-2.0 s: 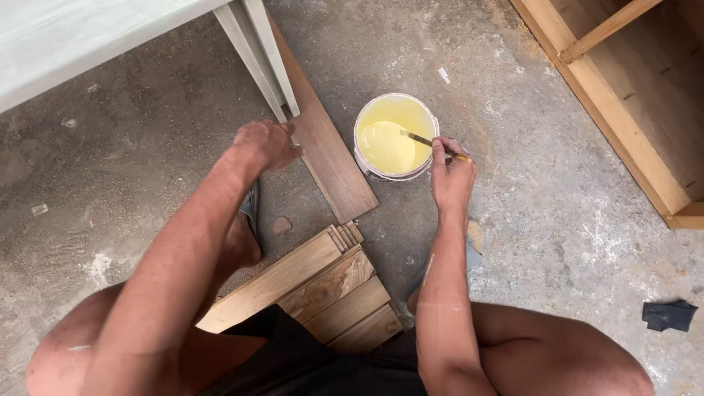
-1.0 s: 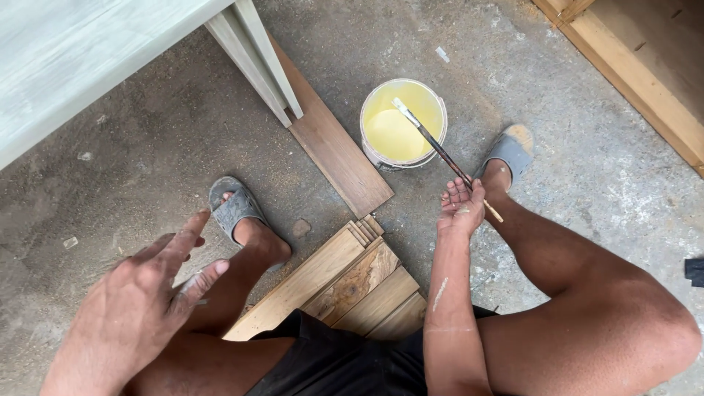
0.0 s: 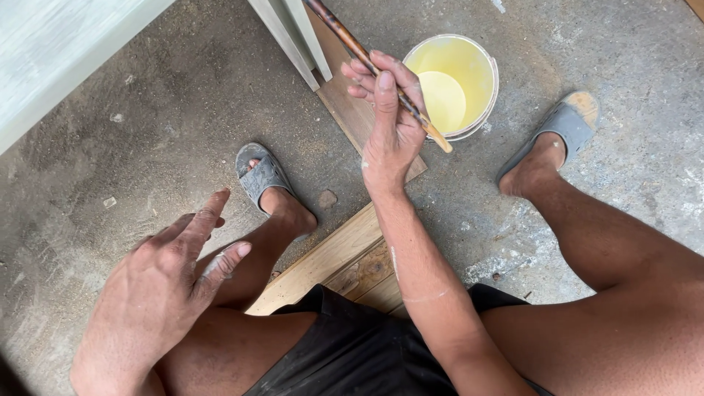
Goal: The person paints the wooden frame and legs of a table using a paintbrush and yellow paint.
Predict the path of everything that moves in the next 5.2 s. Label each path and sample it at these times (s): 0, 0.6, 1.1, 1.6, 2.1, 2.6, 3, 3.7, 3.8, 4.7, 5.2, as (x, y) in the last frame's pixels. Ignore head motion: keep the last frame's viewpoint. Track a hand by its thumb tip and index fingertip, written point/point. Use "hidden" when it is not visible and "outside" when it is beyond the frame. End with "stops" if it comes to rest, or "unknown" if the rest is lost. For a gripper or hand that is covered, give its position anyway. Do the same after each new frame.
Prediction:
long thin paintbrush: (365, 57) (343, 71) (338, 82) (341, 99) (325, 127) (324, 103) (349, 131) (351, 123) (352, 130) (343, 105) (356, 130)
left hand: (242, 254)/(220, 195) (250, 250)/(228, 189) (253, 246)/(233, 185) (259, 263)/(231, 200) (259, 274)/(233, 211) (261, 273)/(234, 208) (263, 270)/(237, 206) (271, 262)/(245, 204) stops
right hand: (387, 83)/(380, 59) (349, 93)/(346, 68) (367, 106)/(354, 81) (362, 116)/(356, 106) (336, 150)/(332, 133) (344, 140)/(338, 118) (352, 145)/(349, 133) (360, 148)/(357, 133) (362, 146)/(358, 134) (356, 140)/(353, 127) (356, 134)/(354, 129)

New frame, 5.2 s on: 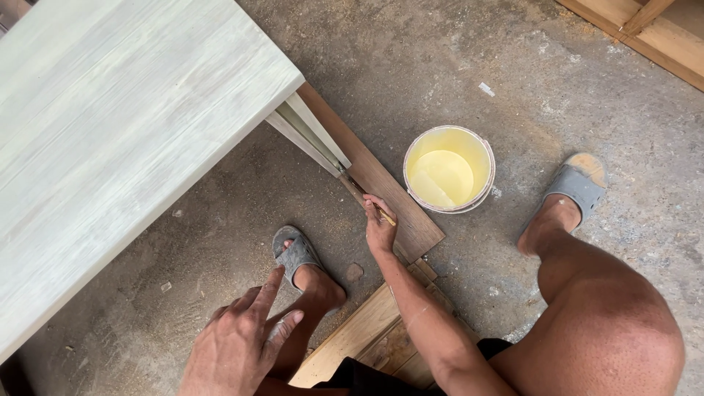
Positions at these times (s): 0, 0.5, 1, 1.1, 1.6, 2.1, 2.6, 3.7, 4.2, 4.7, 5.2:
long thin paintbrush: (364, 197) (341, 161) (348, 186) (341, 176) (363, 205) (335, 197) (352, 205) (361, 201) (360, 202) (356, 199) (364, 197)
left hand: (295, 315)/(276, 269) (295, 316)/(273, 266) (293, 314)/(268, 269) (293, 315)/(269, 269) (290, 317)/(266, 269) (289, 321)/(267, 272) (283, 320)/(258, 271) stops
right hand: (365, 200)/(363, 195) (347, 183)/(341, 168) (357, 202)/(353, 193) (349, 195)/(344, 185) (374, 216)/(371, 206) (370, 232)/(361, 218) (377, 227)/(370, 215) (385, 221)/(377, 211) (386, 225)/(379, 213) (383, 221)/(375, 212) (388, 220)/(381, 209)

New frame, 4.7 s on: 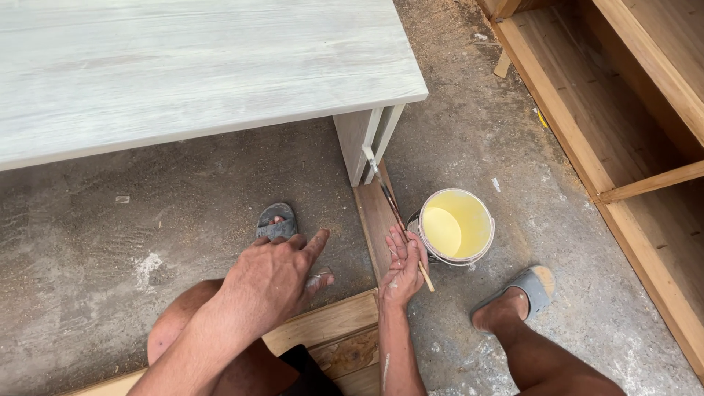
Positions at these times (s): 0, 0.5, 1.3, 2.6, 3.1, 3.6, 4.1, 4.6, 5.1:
long thin paintbrush: (397, 217) (401, 219) (386, 230) (406, 197) (393, 219) (506, 235) (476, 245) (477, 250) (454, 273)
left hand: (327, 280)/(319, 231) (326, 280)/(317, 232) (324, 276)/(315, 228) (322, 281)/(314, 235) (322, 276)/(313, 229) (316, 284)/(308, 234) (301, 285)/(292, 236) (304, 279)/(296, 233) (312, 286)/(307, 237)
right hand: (413, 245)/(407, 235) (415, 247)/(410, 236) (401, 246)/(395, 237) (426, 241)/(424, 227) (412, 246)/(408, 235) (519, 250)/(525, 249) (477, 249)/(477, 241) (479, 260)/(483, 255) (475, 290)/(463, 278)

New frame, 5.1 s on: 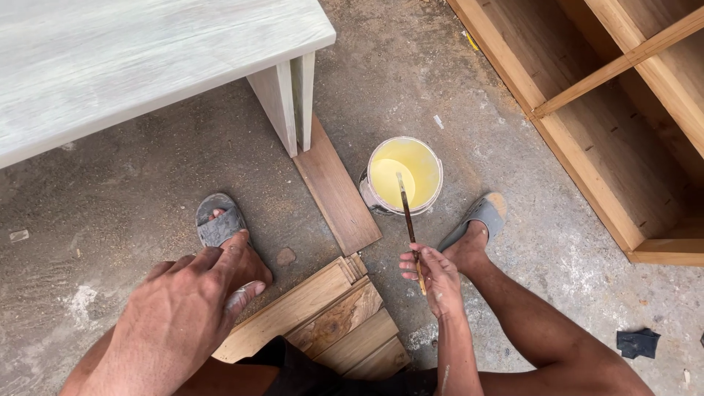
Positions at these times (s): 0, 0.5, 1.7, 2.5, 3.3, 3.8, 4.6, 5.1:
long thin paintbrush: (410, 231) (407, 229) hidden (347, 235) (334, 191) (336, 210) (332, 212) (335, 200)
left hand: (253, 292)/(238, 238) (254, 291)/(237, 240) (264, 286)/(242, 244) (284, 327)/(264, 270) (283, 322)/(259, 267) (286, 325)/(261, 273) (284, 325)/(260, 270) (278, 329)/(249, 293)
right hand: (432, 243)/(420, 233) (440, 241)/(452, 238) unknown

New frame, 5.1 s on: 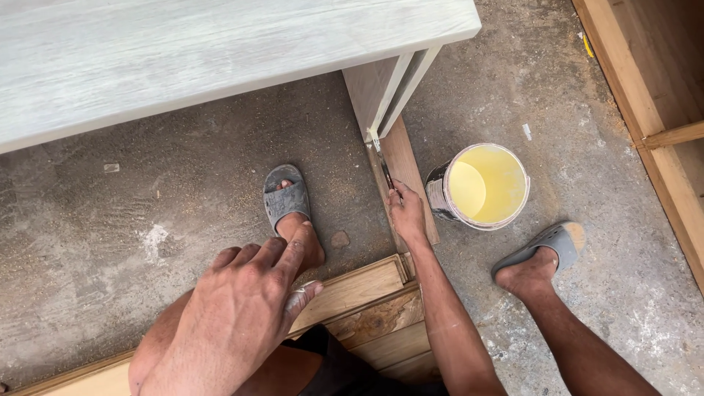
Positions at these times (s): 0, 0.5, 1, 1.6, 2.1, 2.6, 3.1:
long thin paintbrush: (387, 176) (387, 180) (396, 157) (411, 147) (396, 167) (388, 183) (381, 184)
left hand: (316, 290)/(294, 248) (317, 294)/(299, 234) (316, 286)/(298, 225) (314, 283)/(297, 223) (314, 288)/(290, 246) (314, 284)/(290, 237) (312, 284)/(285, 253)
right hand: (393, 198)/(390, 186) (392, 202)/(389, 189) (402, 194)/(405, 175) (413, 187)/(415, 165) (404, 203)/(404, 186) (397, 204)/(395, 190) (391, 201)/(391, 189)

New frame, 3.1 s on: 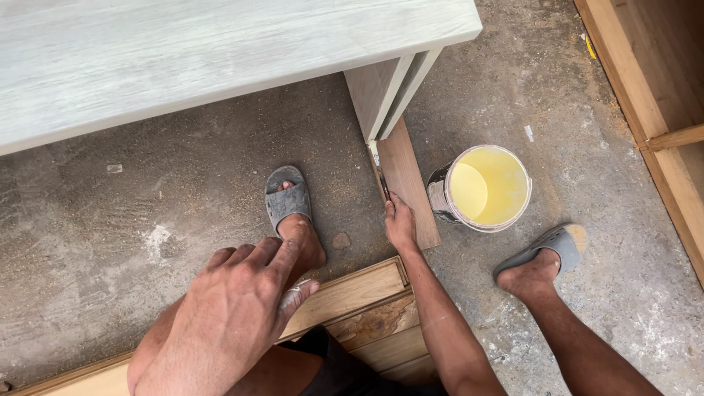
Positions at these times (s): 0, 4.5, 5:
long thin paintbrush: (383, 184) (425, 150) (404, 181)
right hand: (392, 201)/(392, 189) (427, 196)/(425, 173) (409, 214)/(407, 197)

